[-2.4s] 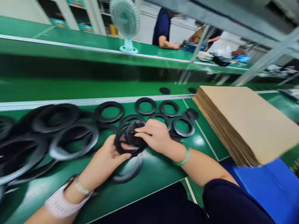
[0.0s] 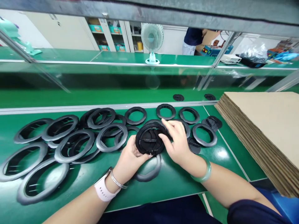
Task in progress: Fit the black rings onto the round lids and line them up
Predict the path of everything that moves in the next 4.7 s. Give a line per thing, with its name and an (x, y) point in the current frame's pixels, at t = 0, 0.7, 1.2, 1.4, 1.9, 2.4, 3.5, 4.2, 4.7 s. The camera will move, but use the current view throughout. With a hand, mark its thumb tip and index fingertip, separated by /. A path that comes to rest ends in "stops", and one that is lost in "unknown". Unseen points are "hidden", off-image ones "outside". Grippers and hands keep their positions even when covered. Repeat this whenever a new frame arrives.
black plastic ring: (152, 139) (149, 147) (143, 149) (143, 151) (154, 134) (155, 124) (128, 93) stops
black plastic ring: (112, 138) (112, 138) (112, 138) (112, 138) (112, 138) (114, 135) (147, 139) stops
round black lid: (151, 140) (149, 149) (144, 151) (143, 152) (155, 135) (155, 124) (127, 92) stops
round black lid: (178, 98) (178, 98) (178, 98) (178, 98) (178, 98) (178, 98) (167, 95) (142, 136) (143, 134)
left hand: (154, 153)/(144, 140) (148, 146)/(146, 139) (147, 149)/(145, 143) (148, 149)/(145, 143) (140, 150)/(129, 139) (113, 145)/(119, 143) (146, 150)/(142, 141) (149, 152)/(144, 137) (149, 150)/(141, 138)
right hand: (161, 134)/(159, 123) (154, 141)/(157, 135) (151, 149)/(154, 137) (150, 149)/(155, 138) (163, 131)/(166, 122) (171, 118)/(167, 119) (168, 98)/(167, 97) (149, 137)/(147, 135) (149, 139)/(145, 139)

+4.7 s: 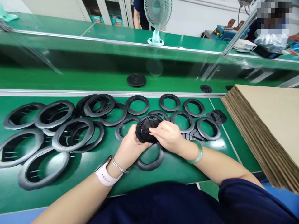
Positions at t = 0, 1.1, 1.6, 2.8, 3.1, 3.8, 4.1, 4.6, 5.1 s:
black plastic ring: (150, 129) (151, 131) (150, 132) (152, 129) (164, 115) (144, 95) (152, 79) stops
black plastic ring: (149, 156) (149, 156) (149, 156) (149, 156) (150, 154) (163, 162) (160, 159) (160, 154) (163, 149)
round black lid: (150, 130) (150, 132) (150, 133) (152, 131) (164, 116) (143, 94) (152, 78) stops
round black lid: (206, 88) (206, 88) (206, 88) (206, 88) (206, 88) (206, 88) (206, 88) (194, 86) (193, 83)
left hand: (153, 143)/(144, 130) (154, 144)/(145, 131) (155, 147)/(144, 127) (138, 129)/(137, 122) (153, 161)/(147, 155) (150, 181)/(164, 179) (157, 179)/(156, 166) (153, 157)/(155, 158) (158, 166)/(159, 154)
right hand: (153, 132)/(150, 132) (153, 133)/(147, 125) (157, 122)/(156, 118) (155, 125)/(161, 116) (169, 109)/(171, 106) (158, 88)/(157, 88) (158, 86)/(154, 84) (195, 90)/(194, 86) (192, 83)/(192, 83)

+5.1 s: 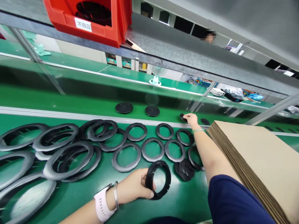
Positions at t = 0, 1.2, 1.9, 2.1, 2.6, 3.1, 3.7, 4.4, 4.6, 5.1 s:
black plastic ring: (158, 180) (157, 164) (157, 165) (157, 165) (159, 165) (159, 169) (158, 169) (179, 144) (173, 140) (166, 113)
black plastic ring: (153, 150) (153, 150) (153, 150) (153, 150) (153, 150) (153, 150) (153, 150) (153, 150) (156, 166) (158, 169)
round black lid: (184, 118) (162, 163) (163, 164) (163, 164) (163, 165) (162, 169) (160, 170) (179, 145) (173, 140) (166, 113)
left hand: (153, 199)/(155, 185) (157, 181)/(150, 165) (157, 182)/(150, 166) (156, 182)/(150, 167) (158, 183)/(150, 166) (159, 179)/(153, 162) (155, 171)/(151, 162) (154, 176)/(160, 160) (153, 179)/(159, 178) (158, 175)/(156, 173)
right hand: (184, 116)/(183, 116) (160, 167)/(157, 167) (160, 167)/(157, 167) (160, 168)/(157, 168) (161, 167)/(156, 161) (161, 162)/(163, 159) (157, 174)/(158, 160) (185, 138)/(181, 138) (181, 132)/(176, 133) (168, 116)/(167, 115)

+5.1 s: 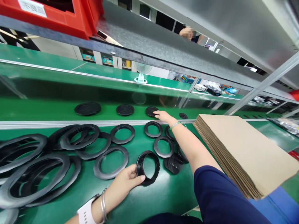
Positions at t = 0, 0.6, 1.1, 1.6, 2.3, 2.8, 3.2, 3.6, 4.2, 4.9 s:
black plastic ring: (148, 168) (146, 162) (145, 164) (143, 163) (142, 162) (142, 162) (143, 163) (143, 164) (145, 164) (146, 168)
round black lid: hidden (174, 161) (173, 177) (161, 183) (142, 163) (142, 163) (143, 163) (142, 165) (144, 165) (146, 168)
left hand: (147, 175)/(145, 173) (147, 176)/(142, 171) (147, 175)/(141, 167) (145, 177)/(139, 168) (143, 176)/(136, 163) (143, 177)/(136, 163) (144, 178)/(137, 164) (144, 178)/(137, 163) (148, 179)/(140, 160) (142, 170)/(139, 163)
right hand: (155, 113)/(155, 113) (182, 153)/(180, 152) (179, 175)/(171, 172) (167, 180)/(163, 179) (146, 164)/(143, 164) (146, 163)/(143, 164) (146, 163)/(144, 164) (148, 163)/(140, 159) (149, 155)/(150, 153) (144, 170)/(146, 158)

